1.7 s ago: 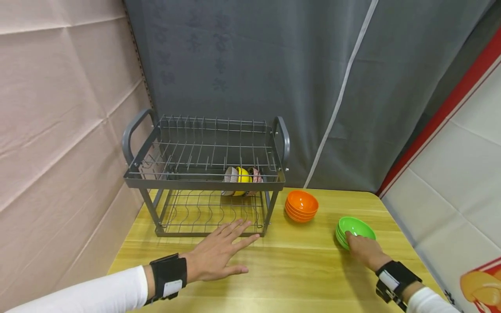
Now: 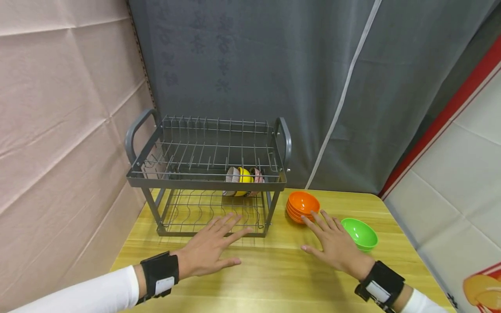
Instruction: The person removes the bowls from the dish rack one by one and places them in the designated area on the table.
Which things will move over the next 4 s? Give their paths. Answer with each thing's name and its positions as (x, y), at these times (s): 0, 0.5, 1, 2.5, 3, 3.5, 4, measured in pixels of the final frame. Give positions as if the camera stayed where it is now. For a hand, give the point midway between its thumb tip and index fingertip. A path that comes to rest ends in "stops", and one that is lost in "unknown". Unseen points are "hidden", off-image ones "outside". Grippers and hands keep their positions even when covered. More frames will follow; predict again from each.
right hand: (306, 234) (287, 237) (271, 243) unknown

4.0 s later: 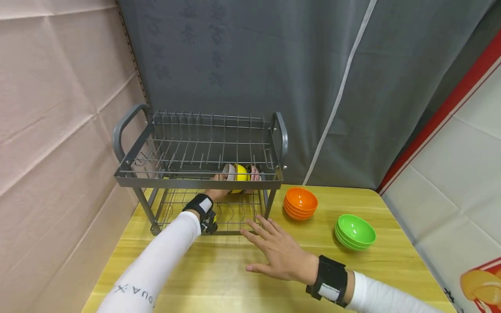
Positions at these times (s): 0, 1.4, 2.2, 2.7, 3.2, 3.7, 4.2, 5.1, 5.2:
pale purple ribbed bowl: (229, 177) (225, 177) (214, 176) (206, 180) (203, 190) (201, 201) (199, 205) stops
left hand: (231, 180) (225, 179) (211, 176) (201, 178) (200, 195) (198, 199) (196, 204) (194, 215) (194, 216)

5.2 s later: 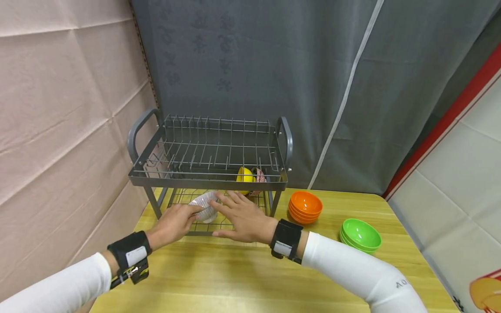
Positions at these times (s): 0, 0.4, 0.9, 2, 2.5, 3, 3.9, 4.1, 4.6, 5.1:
pale purple ribbed bowl: (205, 206) (206, 205) (210, 204) (214, 206) (223, 209) (230, 221) (256, 232) (265, 235) (280, 237) (300, 236)
left hand: (201, 215) (202, 218) (201, 223) (210, 229) (216, 227) (218, 227) (227, 234) (230, 236) (244, 247) (258, 258)
right hand: (211, 219) (210, 222) (216, 224) (217, 223) (230, 230) (241, 243) (267, 257) (274, 261) (289, 264) (308, 259)

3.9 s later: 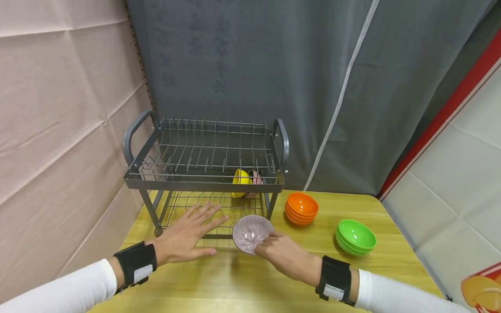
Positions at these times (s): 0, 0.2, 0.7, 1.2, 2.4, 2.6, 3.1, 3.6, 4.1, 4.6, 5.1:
pale purple ribbed bowl: (253, 234) (262, 236) (277, 238) (296, 237) (313, 238) stops
left hand: (224, 236) (227, 238) (241, 249) (255, 259) (265, 264) (264, 265) (262, 264) (260, 262) (257, 259) unknown
right hand: (264, 259) (271, 263) (286, 265) (304, 260) (319, 261) (318, 262) (313, 260) (301, 242) (283, 242) (268, 248) (258, 251)

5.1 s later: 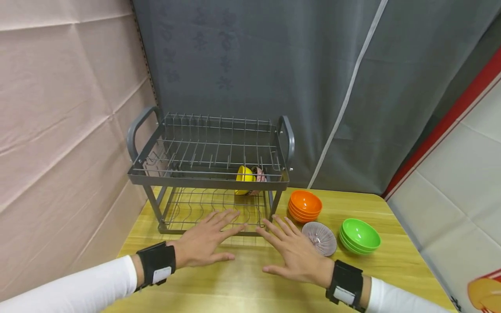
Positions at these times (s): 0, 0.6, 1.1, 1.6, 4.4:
left hand: (243, 243) (230, 231) (231, 220) (236, 194) (240, 180)
right hand: (261, 249) (253, 256) (250, 259) unknown

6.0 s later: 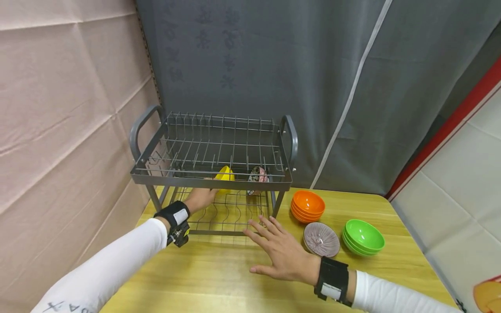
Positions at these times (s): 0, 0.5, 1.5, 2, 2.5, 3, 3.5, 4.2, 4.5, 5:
yellow plastic bowl: (224, 180) (221, 188) (214, 192) (213, 198) (216, 199) (221, 200) (225, 201) (227, 200) (229, 201) (231, 203)
left hand: (221, 190) (216, 196) (211, 204) (208, 211) (211, 217) (213, 219) (217, 219) (215, 221) (220, 220) (216, 213)
right hand: (248, 251) (250, 245) (239, 226) (229, 219) (221, 219) (224, 218) (229, 222) (228, 222) (232, 223) (237, 221)

